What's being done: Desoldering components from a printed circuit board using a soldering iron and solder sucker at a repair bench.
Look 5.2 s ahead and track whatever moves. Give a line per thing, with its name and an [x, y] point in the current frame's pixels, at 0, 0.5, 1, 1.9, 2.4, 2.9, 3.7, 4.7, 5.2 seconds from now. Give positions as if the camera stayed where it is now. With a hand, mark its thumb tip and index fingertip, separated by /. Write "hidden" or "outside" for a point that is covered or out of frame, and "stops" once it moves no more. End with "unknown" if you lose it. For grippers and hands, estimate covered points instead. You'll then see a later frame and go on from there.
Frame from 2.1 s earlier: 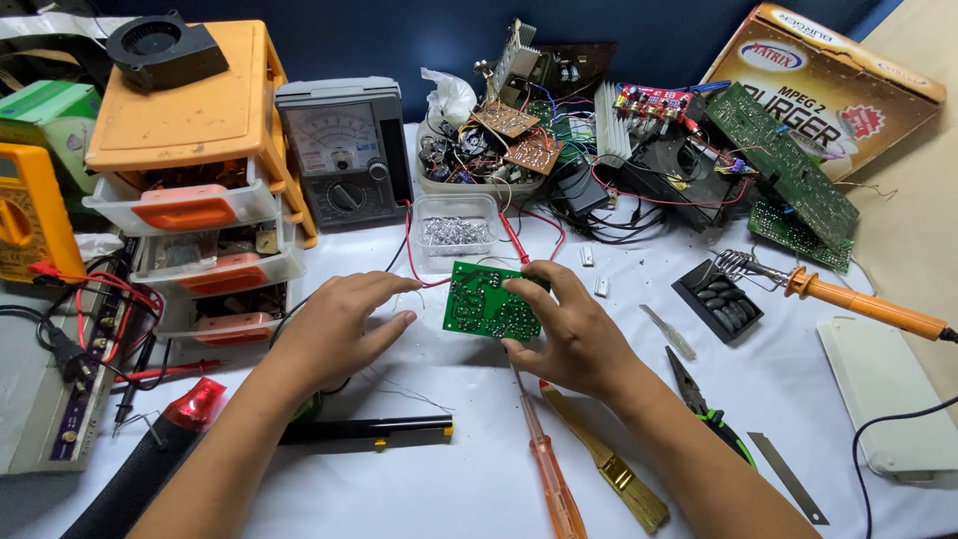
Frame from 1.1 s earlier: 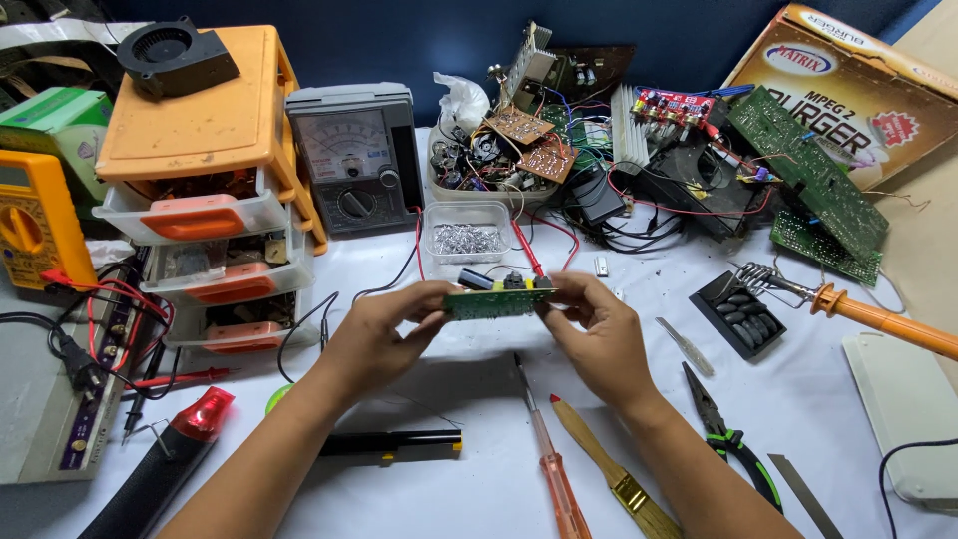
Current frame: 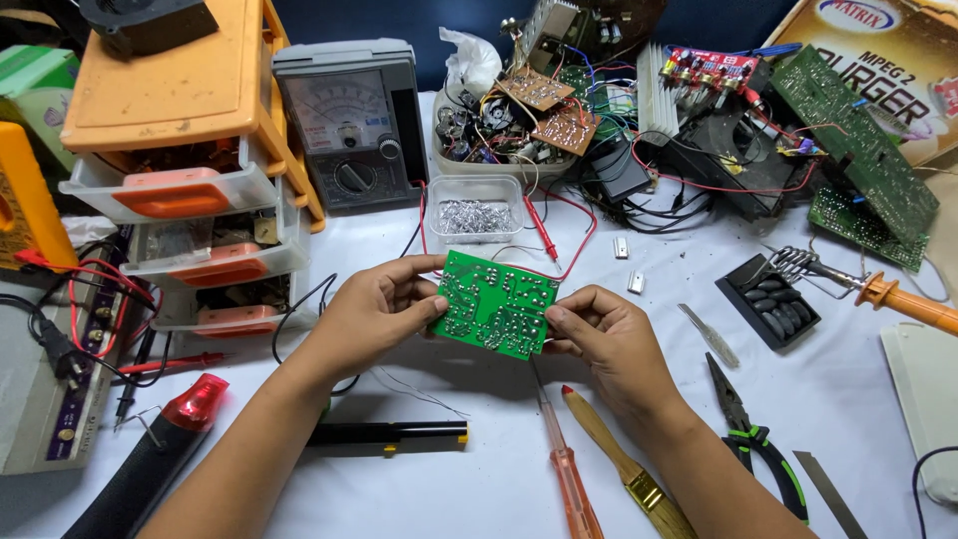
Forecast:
small green circuit board: [495, 304] [494, 307] [491, 309] [483, 309] [497, 284] [498, 278] [485, 282] [493, 271] [490, 273]
left hand: [440, 306]/[447, 263] [438, 307]/[447, 265] [436, 308]/[448, 269] [434, 294]/[443, 251] [434, 297]/[441, 258] [454, 324]/[461, 270] [440, 297]/[443, 245] [463, 326]/[455, 240] [456, 320]/[450, 240]
right hand: [552, 309]/[551, 312] [549, 312]/[547, 315] [545, 317]/[550, 295] [536, 330]/[531, 323] [544, 316]/[543, 310] [533, 323]/[535, 313] [548, 328]/[535, 321] [528, 324]/[526, 317] [530, 320]/[528, 309]

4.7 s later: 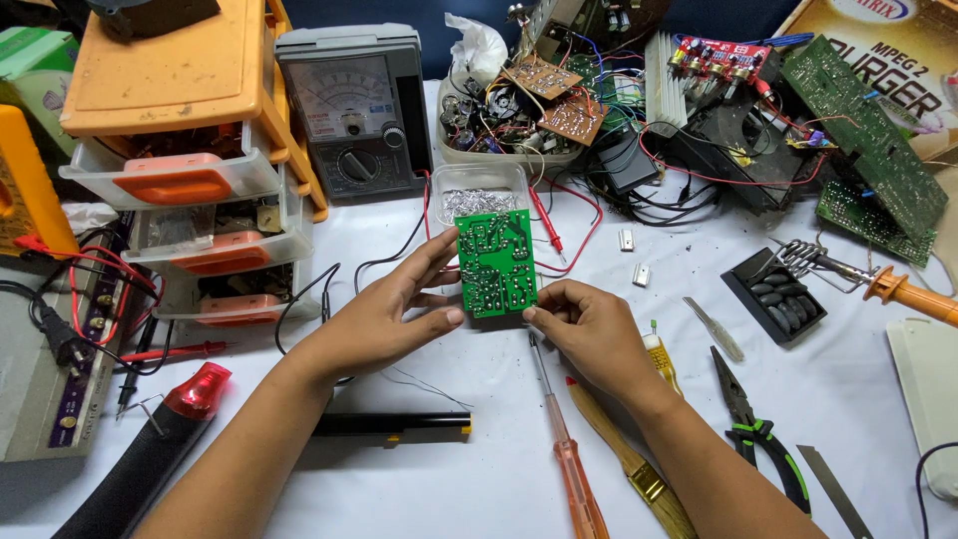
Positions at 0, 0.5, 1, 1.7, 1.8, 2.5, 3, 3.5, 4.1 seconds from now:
black multimeter probe: [326, 307] [326, 307] hidden hidden hidden [340, 298] [360, 198] [424, 175] [454, 204]
red multimeter probe: [546, 220] [546, 220] [546, 220] [546, 220] [546, 220] [546, 220] [542, 213] [567, 214] [603, 249]
left hand: [468, 319]/[460, 231] [460, 312]/[455, 231] [400, 238]/[415, 222] [353, 304]/[344, 295] [337, 324]/[316, 334] [331, 321]/[318, 333] [371, 205]/[383, 193] [453, 194]/[445, 176] [478, 222]/[473, 210]
right hand: [532, 317]/[530, 310] [535, 313]/[533, 302] [576, 320]/[575, 302] [636, 403]/[692, 440] [636, 400]/[699, 444] [637, 330]/[633, 328] [556, 228]/[563, 218] [561, 228]/[563, 231] [572, 259]/[572, 249]

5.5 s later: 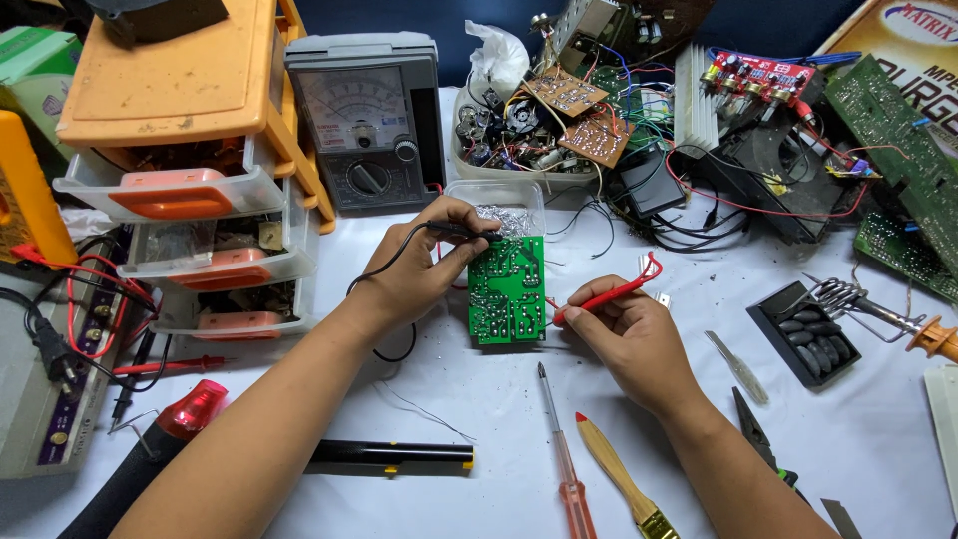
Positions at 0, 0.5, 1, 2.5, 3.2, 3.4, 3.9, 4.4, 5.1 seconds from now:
red multimeter probe: [602, 298] [602, 297] [599, 296] [592, 303] [590, 304] [590, 303] [589, 305] [574, 320] [569, 322]
right hand: [567, 314]/[562, 306] [565, 310]/[563, 302] [565, 310]/[565, 302] [557, 318]/[555, 308] [556, 320]/[552, 309] [554, 319]/[551, 310] [556, 319]/[552, 309] [545, 334]/[540, 318] [541, 337]/[532, 316]

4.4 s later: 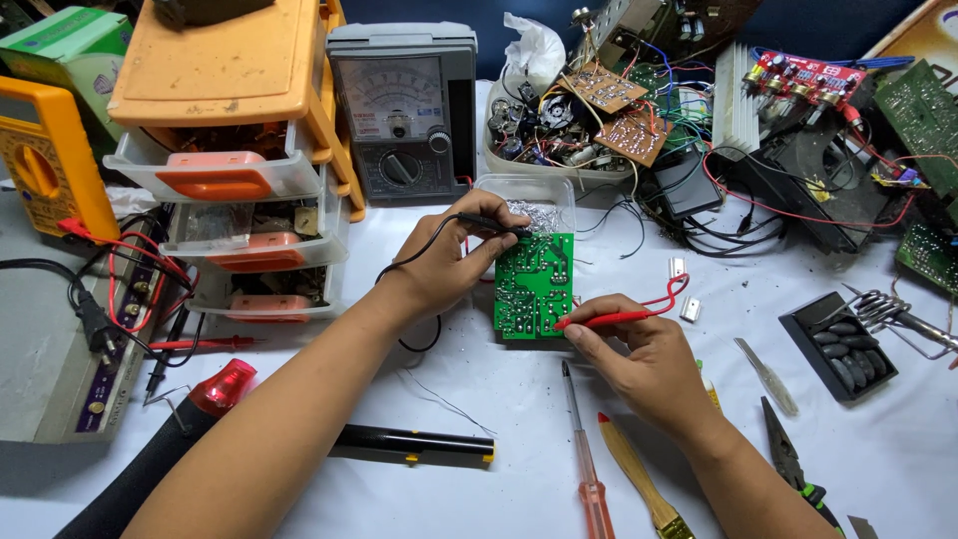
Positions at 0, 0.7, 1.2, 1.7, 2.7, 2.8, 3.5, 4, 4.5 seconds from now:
black multimeter probe: [493, 225] [492, 222] [494, 223] [493, 223] [429, 166] [425, 179] [407, 250] [395, 298] [390, 332]
red multimeter probe: [603, 319] [598, 321] [608, 314] [605, 316] [700, 240] [711, 225] [618, 223] [615, 235] [623, 240]
left hand: [518, 238]/[513, 226] [517, 239]/[514, 226] [517, 238]/[514, 226] [517, 237]/[511, 225] [450, 170]/[446, 144] [434, 175]/[440, 148] [380, 299]/[396, 281] [407, 331]/[412, 300] [428, 469]/[441, 433]
right hand: [572, 331]/[567, 315] [568, 334]/[559, 312] [573, 330]/[569, 311] [575, 330]/[570, 312] [668, 276]/[654, 230] [687, 260]/[672, 212] [634, 254]/[625, 229] [631, 268]/[628, 235] outside

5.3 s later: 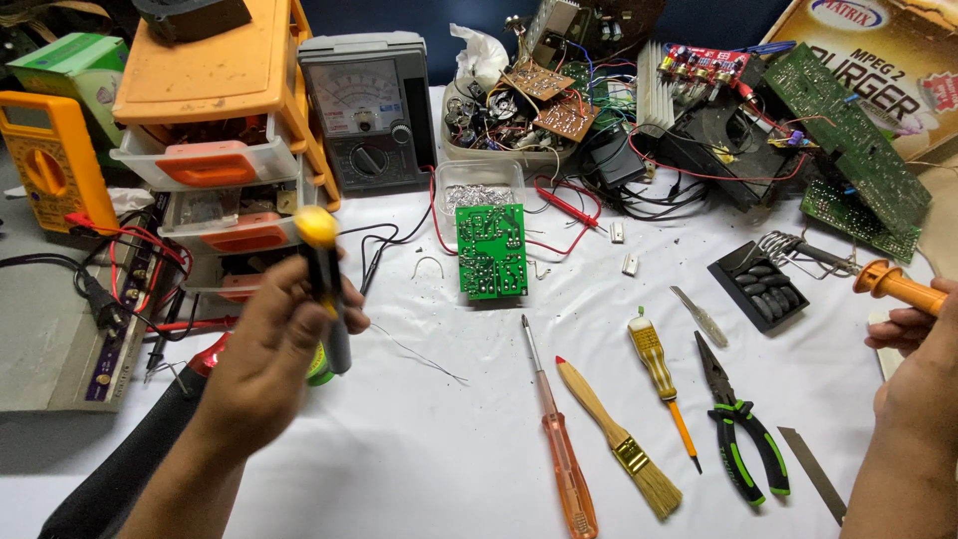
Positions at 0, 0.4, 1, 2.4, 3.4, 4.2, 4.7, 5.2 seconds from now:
black and yellow solder sucker: [326, 290] [315, 237] [318, 237] [426, 97] [444, 179] [445, 174] [444, 173] [438, 172]
orange soldering iron: [901, 287] [927, 283] [927, 251] [681, 229] [638, 284] stops
left hand: [319, 316]/[338, 267] [312, 234]/[342, 196] [206, 216]/[328, 258] [436, 102]/[445, 76] [461, 188]/[461, 175] [463, 182]/[463, 168] stops
right hand: [955, 297]/[931, 282] outside/[926, 304] [941, 303]/[900, 295] [681, 224]/[671, 218] [628, 284]/[626, 282] stops

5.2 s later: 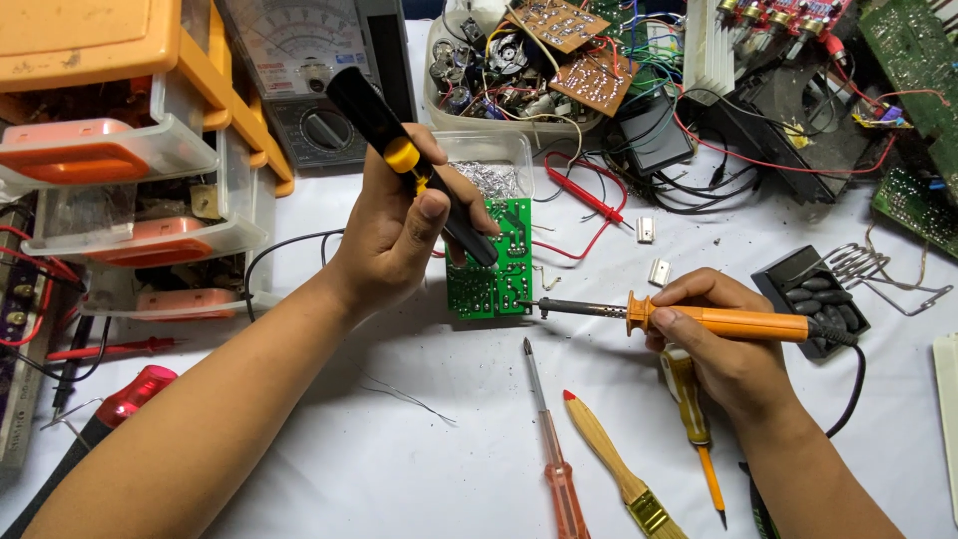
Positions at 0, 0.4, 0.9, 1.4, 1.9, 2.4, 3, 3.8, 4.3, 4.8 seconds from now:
black and yellow solder sucker: [415, 169] [437, 192] [451, 221] [454, 222] [457, 231] [458, 239] [470, 301] [486, 350] [486, 352] [457, 272]
left hand: [439, 201]/[440, 167] [462, 232]/[470, 186] [481, 266]/[492, 234] [484, 269]/[496, 233] [486, 279]/[505, 232] [489, 285]/[503, 250] [507, 341]/[511, 301] [532, 384]/[533, 339] [530, 381]/[530, 342] [489, 318]/[497, 271]
right hand: [660, 315]/[657, 307] [658, 316]/[658, 310] [659, 318]/[658, 312] [657, 318]/[658, 311] [658, 317]/[657, 311] [662, 314]/[661, 310] [659, 315]/[656, 309] [656, 315]/[651, 310] [654, 316]/[651, 311] [676, 305]/[669, 303]

